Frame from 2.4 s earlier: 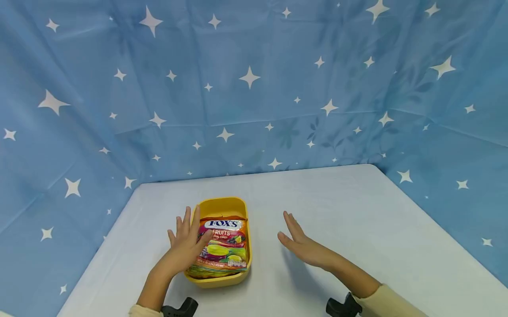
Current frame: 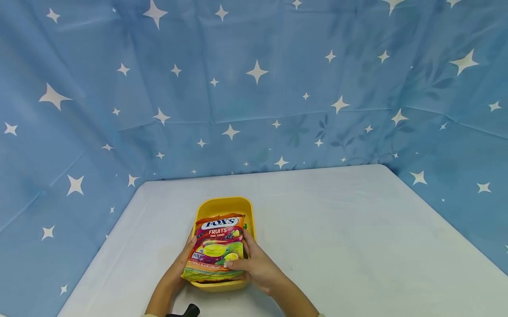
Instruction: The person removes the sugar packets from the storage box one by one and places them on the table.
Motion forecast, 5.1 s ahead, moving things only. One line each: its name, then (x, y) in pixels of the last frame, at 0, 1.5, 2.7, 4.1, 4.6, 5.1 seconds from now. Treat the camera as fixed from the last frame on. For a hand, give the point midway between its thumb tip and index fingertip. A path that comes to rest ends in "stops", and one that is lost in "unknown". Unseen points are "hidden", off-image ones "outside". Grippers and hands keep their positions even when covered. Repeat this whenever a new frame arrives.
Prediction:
red Fox's Fruits candy packet: (217, 247) (280, 210) (284, 216) (285, 220) stops
right hand: (238, 244) (303, 214) (305, 216) (309, 220) (265, 225) (240, 245)

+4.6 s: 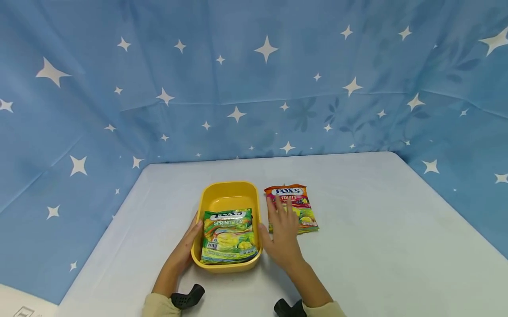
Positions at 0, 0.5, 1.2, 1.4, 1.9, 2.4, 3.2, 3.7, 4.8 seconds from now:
green Fox's Spring Tea candy packet: (229, 236) (229, 236) (225, 234) (224, 233) (221, 232) (222, 229) (294, 191) (337, 198) (336, 207)
right hand: (269, 212) (243, 231) (236, 236) (234, 237) (234, 239) (239, 233) (320, 190) (360, 195) (361, 206)

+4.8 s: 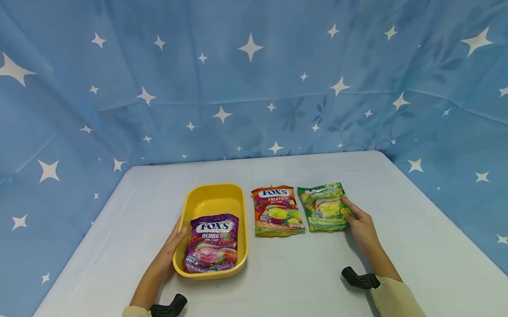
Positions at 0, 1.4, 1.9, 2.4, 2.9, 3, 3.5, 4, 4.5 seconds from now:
green Fox's Spring Tea candy packet: (325, 208) hidden (320, 209) stops

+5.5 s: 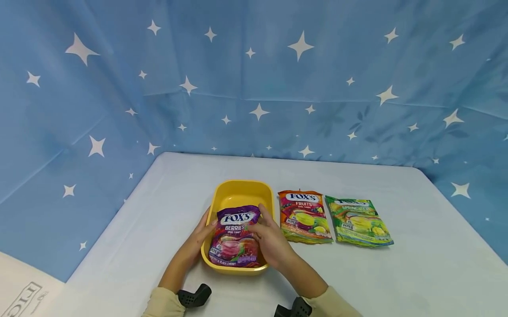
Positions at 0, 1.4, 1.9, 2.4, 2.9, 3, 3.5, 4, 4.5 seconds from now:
purple Fox's Berries candy packet: (236, 236) (270, 221) (360, 200) (427, 199) (423, 202) (420, 206) (411, 211) (412, 213) (417, 219)
right hand: (258, 215) (292, 212) (387, 195) (460, 194) (451, 195) (445, 196) (431, 200) (433, 200) (443, 210)

